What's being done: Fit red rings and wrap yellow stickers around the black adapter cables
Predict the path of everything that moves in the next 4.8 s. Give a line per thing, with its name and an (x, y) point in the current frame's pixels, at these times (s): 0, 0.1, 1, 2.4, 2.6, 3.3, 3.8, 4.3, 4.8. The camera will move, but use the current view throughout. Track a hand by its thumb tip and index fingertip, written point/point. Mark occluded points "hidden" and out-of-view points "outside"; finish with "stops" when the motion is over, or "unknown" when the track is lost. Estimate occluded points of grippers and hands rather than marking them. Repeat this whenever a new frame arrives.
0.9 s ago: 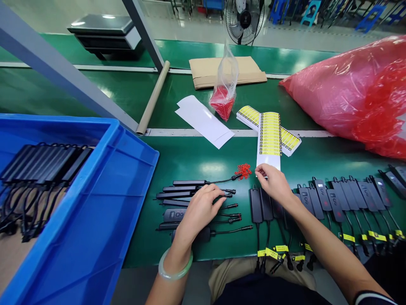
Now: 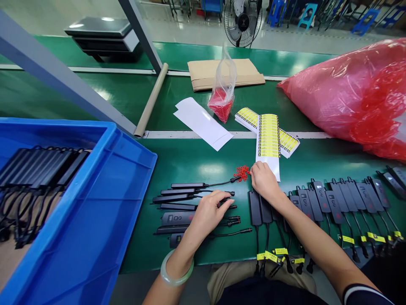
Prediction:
black adapter with cable: (188, 186) (188, 186) (188, 186) (188, 186) (188, 186) (188, 186) (191, 178) (203, 171) (203, 171)
black adapter with cable: (178, 191) (178, 191) (178, 191) (178, 191) (178, 191) (179, 189) (184, 185) (187, 183) (191, 178)
black adapter with cable: (171, 198) (170, 199) (174, 201) (187, 198) stops
left hand: (232, 200)/(233, 198) (231, 198)/(232, 197) (230, 198)/(234, 195) (232, 198)/(234, 197) (231, 198)/(231, 197) (234, 194)/(236, 192) (235, 195)/(237, 188) (231, 193)/(235, 193) (234, 192)/(238, 189)
right hand: (253, 171)/(250, 173) (254, 170)/(251, 171) (245, 187)/(243, 189) (257, 170)/(255, 170) (255, 170)/(253, 172) (244, 186)/(241, 187) (239, 190)/(236, 191) (238, 193)/(234, 192) (245, 189)/(244, 190)

